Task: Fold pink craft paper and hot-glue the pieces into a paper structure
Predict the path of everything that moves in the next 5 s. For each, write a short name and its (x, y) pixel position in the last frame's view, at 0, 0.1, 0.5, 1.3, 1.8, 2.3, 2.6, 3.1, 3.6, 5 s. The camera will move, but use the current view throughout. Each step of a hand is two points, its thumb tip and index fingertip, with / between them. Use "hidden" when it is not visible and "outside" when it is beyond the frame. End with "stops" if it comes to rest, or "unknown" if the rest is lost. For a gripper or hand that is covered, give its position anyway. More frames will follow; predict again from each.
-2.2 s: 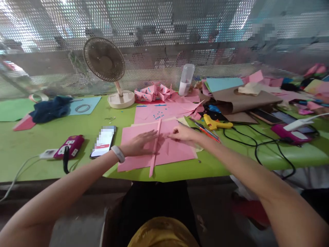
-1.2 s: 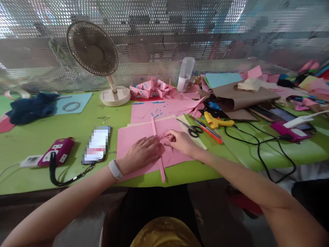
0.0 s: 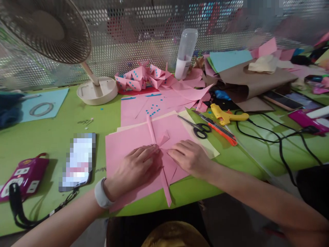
left hand: (158, 166)/(164, 154) (158, 165)/(163, 154) (159, 166)/(163, 154) (159, 165)/(164, 154) (163, 169)/(166, 149) (164, 171)/(165, 149) (163, 172)/(165, 150) (164, 172)/(165, 150) (164, 172)/(165, 149) (167, 151)/(154, 151)
right hand: (171, 152)/(170, 155) (171, 151)/(170, 154) (171, 155)/(172, 160) (172, 155)/(172, 159) (174, 155)/(171, 157) (171, 159)/(171, 156) (166, 170)/(165, 147) (168, 176)/(166, 148) (165, 154)/(173, 158) (168, 154)/(178, 159)

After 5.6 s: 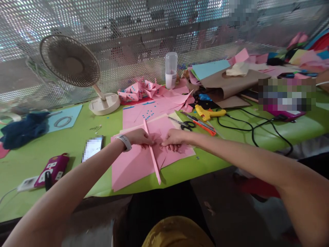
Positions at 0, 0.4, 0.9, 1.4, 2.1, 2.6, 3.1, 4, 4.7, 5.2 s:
folded pink paper model: (155, 145) (155, 144) (155, 144) (153, 143) (132, 128) (142, 135) (140, 135) (133, 128) (137, 127) (136, 127)
left hand: (158, 146)/(148, 145) (152, 145)/(148, 145) (151, 143)/(148, 145) (143, 134)/(140, 139) (146, 136)/(145, 126) (136, 130)/(138, 133) (139, 132)/(146, 133) (139, 131)/(143, 132) (144, 134)/(146, 136) (143, 134)/(145, 134)

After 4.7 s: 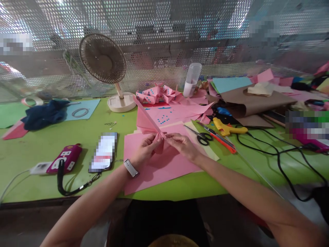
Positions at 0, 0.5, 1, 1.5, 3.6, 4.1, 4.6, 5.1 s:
right hand: (166, 140)/(163, 142) (166, 141)/(164, 144) (165, 142)/(166, 149) (165, 143)/(164, 149) unknown

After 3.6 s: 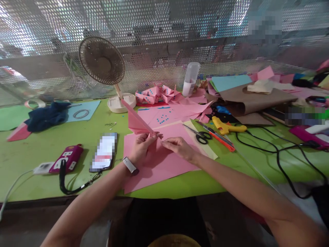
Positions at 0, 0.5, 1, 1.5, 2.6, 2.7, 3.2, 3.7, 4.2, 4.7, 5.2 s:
folded pink paper model: (149, 132) (153, 133) (151, 133) (150, 133) (153, 135) (155, 135) (161, 137) (164, 135) (163, 130) (157, 133) (159, 138)
left hand: (158, 135)/(159, 135) (160, 137)/(161, 136) (160, 138)/(159, 139) (159, 136)/(160, 136) (160, 138)/(162, 137) (161, 137)/(162, 136) (170, 152)/(162, 143) (157, 139)/(162, 129) (159, 133)/(163, 134) (147, 125)/(148, 133) (156, 133)/(156, 139)

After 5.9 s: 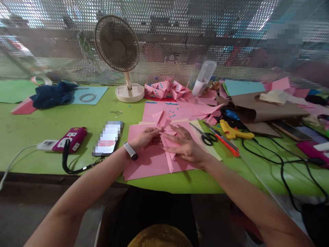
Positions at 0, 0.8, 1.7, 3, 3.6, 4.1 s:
folded pink paper model: (167, 133) (165, 129) (165, 128) (166, 125) stops
left hand: (165, 129)/(162, 134) (165, 125)/(165, 132) (165, 127)/(166, 132) (171, 137)/(170, 137) stops
right hand: (170, 153)/(162, 151) (169, 151)/(167, 151) (171, 143)/(172, 143) (172, 140)/(173, 142) stops

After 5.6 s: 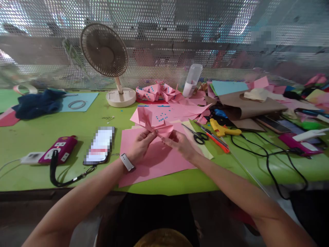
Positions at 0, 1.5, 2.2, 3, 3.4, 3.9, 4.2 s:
folded pink paper model: (153, 126) (152, 130) (146, 133) (148, 134) (148, 135) (151, 134) (152, 134)
left hand: (158, 132)/(158, 132) (166, 140)/(163, 144) (160, 131)/(160, 132) (164, 133)/(164, 135) (164, 135)/(164, 138) (167, 138)/(167, 141) (167, 138)/(167, 143)
right hand: (164, 137)/(166, 139) (166, 137)/(171, 143) (165, 134)/(160, 134) (169, 133)/(169, 140) (170, 132)/(171, 143) (171, 134)/(172, 146) (170, 135)/(173, 147)

